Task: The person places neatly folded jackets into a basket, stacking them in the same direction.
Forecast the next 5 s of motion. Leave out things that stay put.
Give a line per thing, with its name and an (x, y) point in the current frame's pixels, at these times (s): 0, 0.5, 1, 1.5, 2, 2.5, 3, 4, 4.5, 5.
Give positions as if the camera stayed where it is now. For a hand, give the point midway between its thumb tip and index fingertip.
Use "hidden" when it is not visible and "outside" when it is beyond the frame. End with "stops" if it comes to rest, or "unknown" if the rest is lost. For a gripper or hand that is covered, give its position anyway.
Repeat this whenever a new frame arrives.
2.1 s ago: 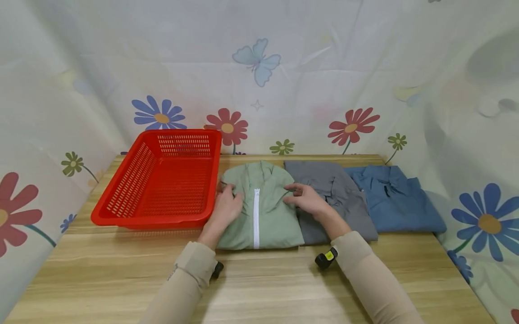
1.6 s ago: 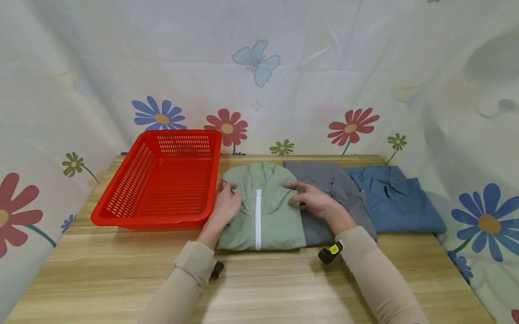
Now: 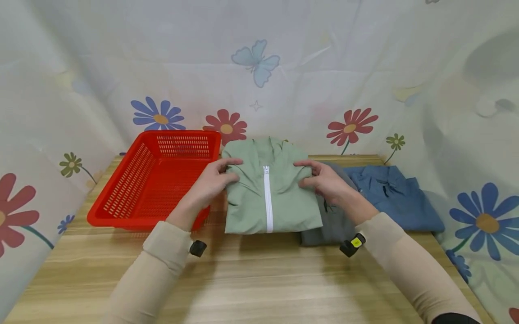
green jacket with white zipper: (269, 186) (252, 177) (226, 168) (194, 161) (174, 167) (167, 172) (163, 173) (169, 181) (172, 184) (172, 184)
left hand: (237, 169) (219, 160) (195, 150) (168, 144) (152, 150) (146, 155) (140, 156) (146, 158) (155, 151) (187, 163)
right hand: (290, 173) (276, 163) (253, 154) (225, 149) (204, 154) (198, 159) (194, 161) (200, 162) (221, 160) (234, 179)

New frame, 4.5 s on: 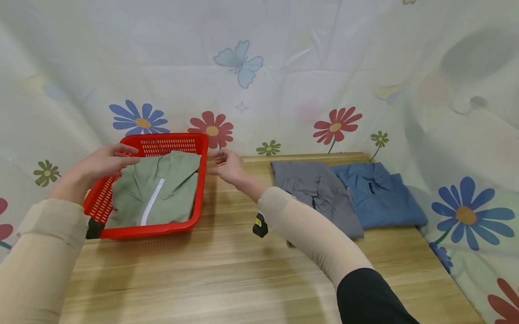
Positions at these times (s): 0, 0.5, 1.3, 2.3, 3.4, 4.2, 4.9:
gray folded jacket: (315, 199) (315, 199) (315, 199) (310, 201) (283, 201) (274, 203) (276, 203)
left hand: (137, 156) (171, 168) (215, 182) (251, 207) (244, 203) (241, 196) (242, 190)
right hand: (207, 163) (221, 182) (256, 196) (299, 189) (271, 192) (287, 186) (289, 192)

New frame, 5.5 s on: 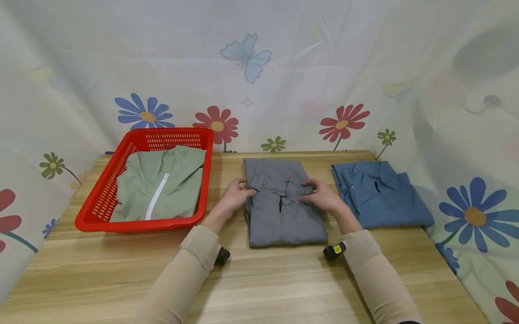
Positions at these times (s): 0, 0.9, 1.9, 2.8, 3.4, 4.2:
gray folded jacket: (282, 201) (283, 204) (283, 204) (284, 199) (274, 191) (252, 180)
left hand: (246, 184) (253, 187) (255, 190) (253, 182) (242, 172) (217, 159)
right hand: (295, 189) (297, 191) (298, 191) (300, 182) (292, 172) (272, 158)

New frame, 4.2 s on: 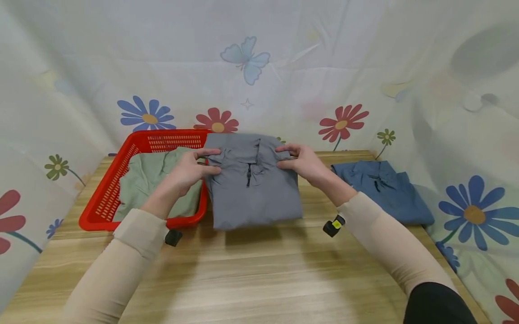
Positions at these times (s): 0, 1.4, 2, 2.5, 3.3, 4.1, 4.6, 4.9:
gray folded jacket: (252, 180) (195, 170) (168, 173) (157, 174) (162, 180) stops
left hand: (217, 160) (165, 147) (142, 147) (131, 148) (122, 149) (149, 157) (172, 167) (183, 173)
right hand: (271, 158) (220, 144) (197, 145) (187, 149) (199, 151) (222, 165) (231, 178) (237, 187)

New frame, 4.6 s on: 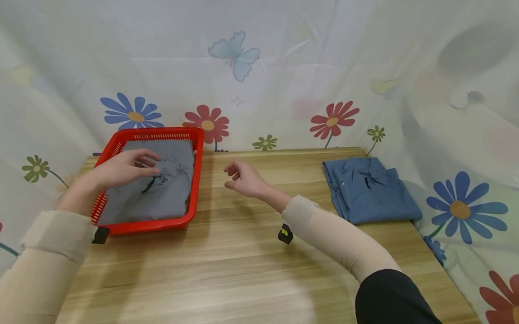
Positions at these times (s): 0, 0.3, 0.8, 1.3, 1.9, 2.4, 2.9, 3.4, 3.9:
blue folded jacket: (371, 190) (371, 190) (371, 190) (371, 190) (371, 190) (371, 190) (370, 191) (363, 193) (346, 194)
left hand: (159, 167) (171, 173) (183, 181) (195, 186) (211, 189) (229, 205) (236, 214) (243, 219) (247, 216)
right hand: (221, 177) (228, 186) (243, 199) (266, 198) (315, 174) (344, 175) (350, 182) (343, 183) (328, 185)

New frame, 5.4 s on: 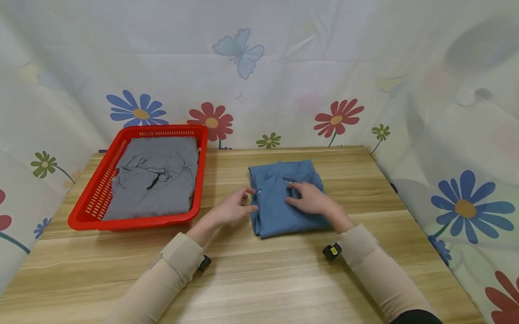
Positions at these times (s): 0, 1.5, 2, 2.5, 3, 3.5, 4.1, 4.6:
blue folded jacket: (290, 198) (281, 200) (282, 202) (283, 203) (282, 199) (278, 193) (263, 182) (241, 170)
left hand: (252, 199) (248, 185) (248, 189) (248, 193) (246, 188) (241, 179) (226, 169) (202, 158)
right hand: (281, 192) (301, 189) (302, 192) (303, 192) (302, 187) (298, 178) (285, 167) (265, 154)

